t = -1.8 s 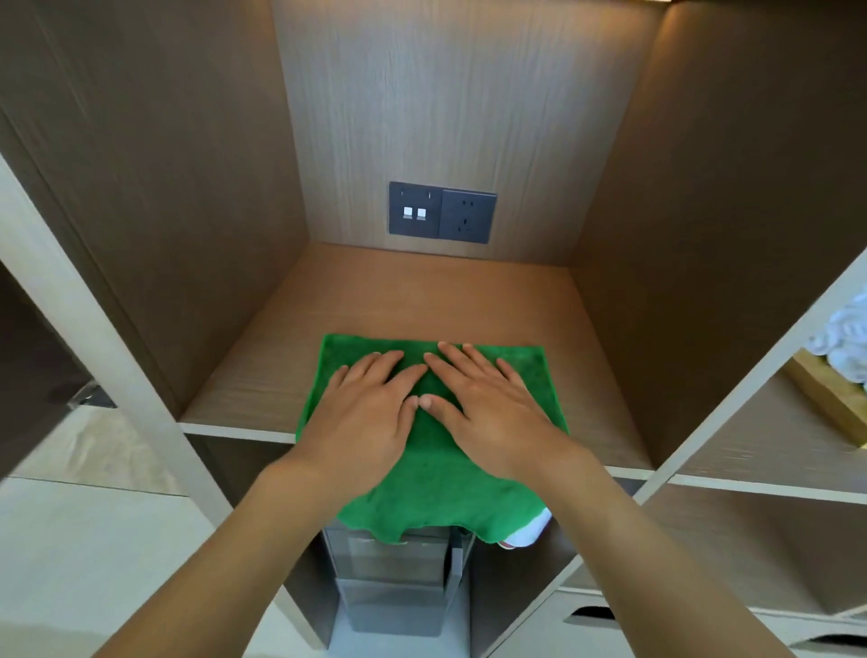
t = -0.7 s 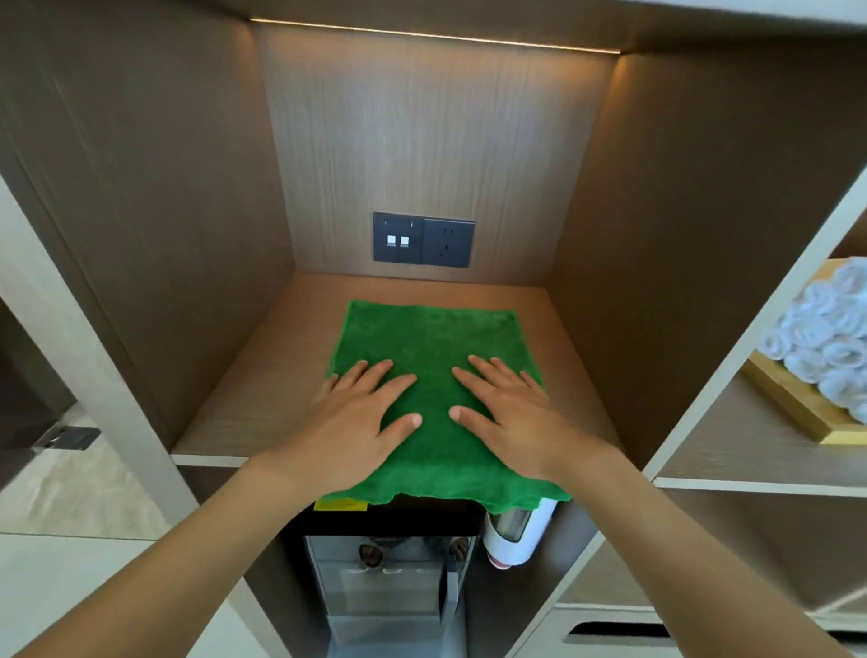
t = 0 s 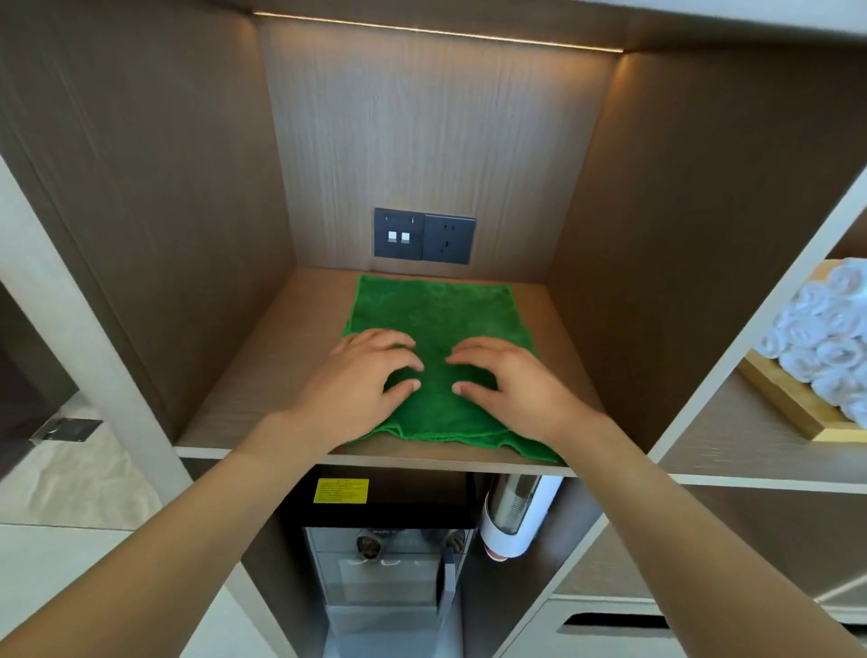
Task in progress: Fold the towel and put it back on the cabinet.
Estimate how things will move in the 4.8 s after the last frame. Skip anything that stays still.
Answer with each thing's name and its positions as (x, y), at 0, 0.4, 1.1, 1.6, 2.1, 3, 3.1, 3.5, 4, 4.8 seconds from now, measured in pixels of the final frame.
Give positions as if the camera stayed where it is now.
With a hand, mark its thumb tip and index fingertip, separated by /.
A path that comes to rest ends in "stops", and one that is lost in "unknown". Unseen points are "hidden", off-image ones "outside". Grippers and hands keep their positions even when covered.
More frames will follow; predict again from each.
green towel: (436, 357) (437, 356) (435, 366) (442, 419) (436, 435) (429, 442) (422, 449) (465, 567) outside (430, 423)
left hand: (418, 381)/(424, 365) (398, 434)/(407, 425) (414, 356)/(410, 323) (411, 450)/(410, 387) (399, 448)/(405, 394) (361, 466)/(384, 436) (355, 471)/(374, 450) (356, 566)/(369, 549) (359, 635)/(381, 606) (339, 369)/(347, 351)
right hand: (454, 385)/(448, 358) (467, 439)/(461, 420) (467, 356)/(469, 324) (488, 460)/(486, 402) (480, 447)/(472, 397) (496, 469)/(483, 431) (517, 488)/(489, 447) (612, 577)/(583, 549) (684, 597)/(645, 579) (540, 373)/(518, 358)

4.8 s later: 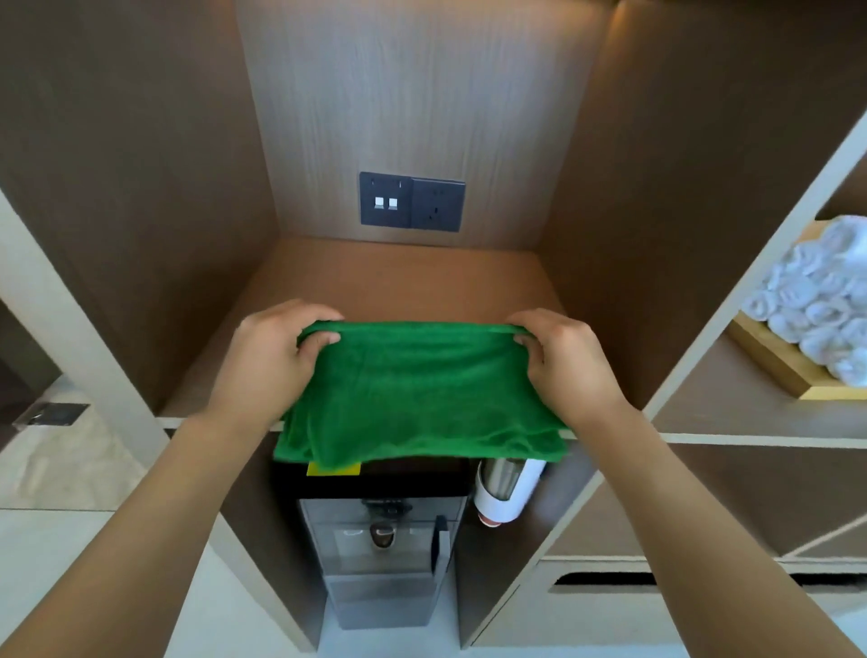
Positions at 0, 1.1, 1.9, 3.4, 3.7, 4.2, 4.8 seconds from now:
green towel: (423, 391) (423, 373) (442, 390) (440, 390) (436, 382) (447, 329) (455, 307)
left hand: (327, 338)/(335, 319) (369, 355)/(378, 346) (398, 415)/(405, 373) (399, 363)/(413, 341) (403, 403)/(417, 386) (426, 366)/(429, 346) (415, 341)/(432, 332)
right hand: (533, 339)/(511, 324) (449, 345)/(441, 319) (474, 400)/(449, 365) (471, 363)/(457, 343) (456, 393)/(443, 373) (463, 357)/(446, 337) (475, 338)/(451, 327)

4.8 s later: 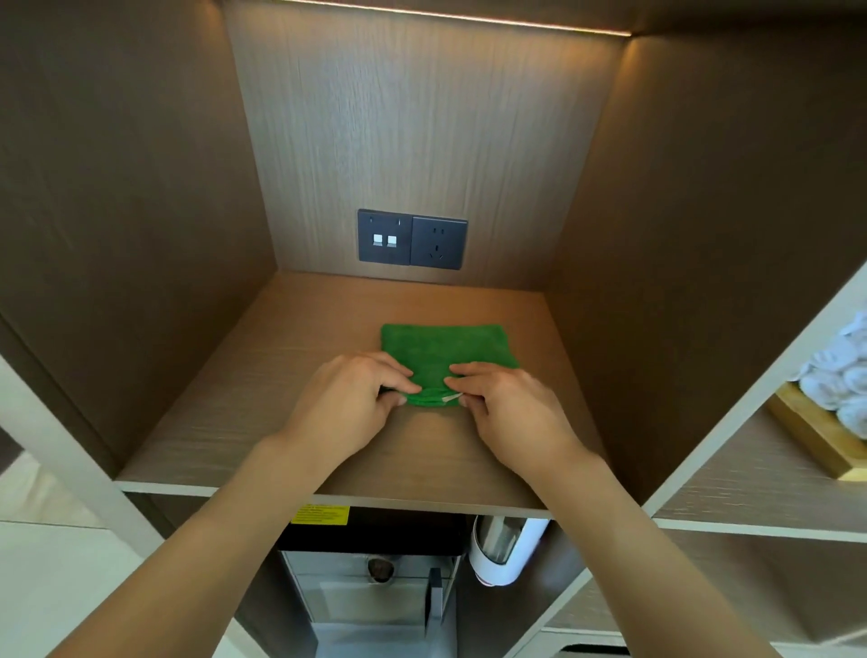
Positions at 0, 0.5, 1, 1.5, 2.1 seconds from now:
green towel: (444, 361) (487, 309) (503, 307) (502, 303) (496, 308)
left hand: (402, 395)/(420, 386) (445, 345)/(468, 324) (454, 344)/(463, 315) (467, 345)/(469, 311) (458, 352)/(451, 307)
right hand: (468, 392)/(443, 378) (503, 346)/(492, 333) (477, 342)/(497, 314) (478, 335)/(501, 308) (482, 364)/(498, 338)

